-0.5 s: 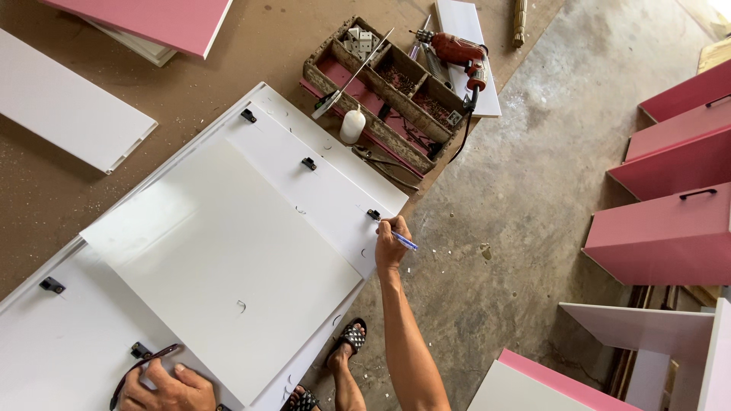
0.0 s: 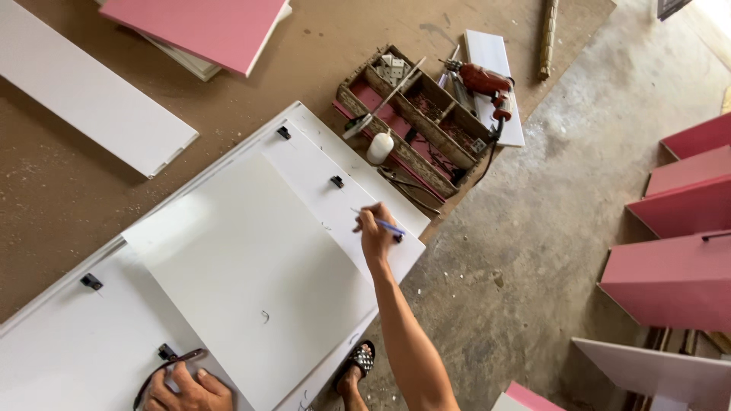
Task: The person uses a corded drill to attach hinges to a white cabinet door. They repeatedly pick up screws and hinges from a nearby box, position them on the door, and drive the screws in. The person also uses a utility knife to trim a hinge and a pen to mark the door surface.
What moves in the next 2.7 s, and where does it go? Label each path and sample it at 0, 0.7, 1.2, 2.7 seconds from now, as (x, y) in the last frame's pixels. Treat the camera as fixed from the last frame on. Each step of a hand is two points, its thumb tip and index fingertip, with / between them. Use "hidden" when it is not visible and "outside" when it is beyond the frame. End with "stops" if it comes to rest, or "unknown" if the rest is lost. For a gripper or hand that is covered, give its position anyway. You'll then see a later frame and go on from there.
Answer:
blue pen: (384, 224) (365, 200) (367, 228) (399, 271)
left hand: (195, 373)/(184, 371) (197, 375)/(187, 369) (203, 373)/(189, 363) outside
right hand: (366, 216)/(363, 218) (347, 193)/(344, 194) (355, 227)/(358, 219) (355, 304)/(385, 278)

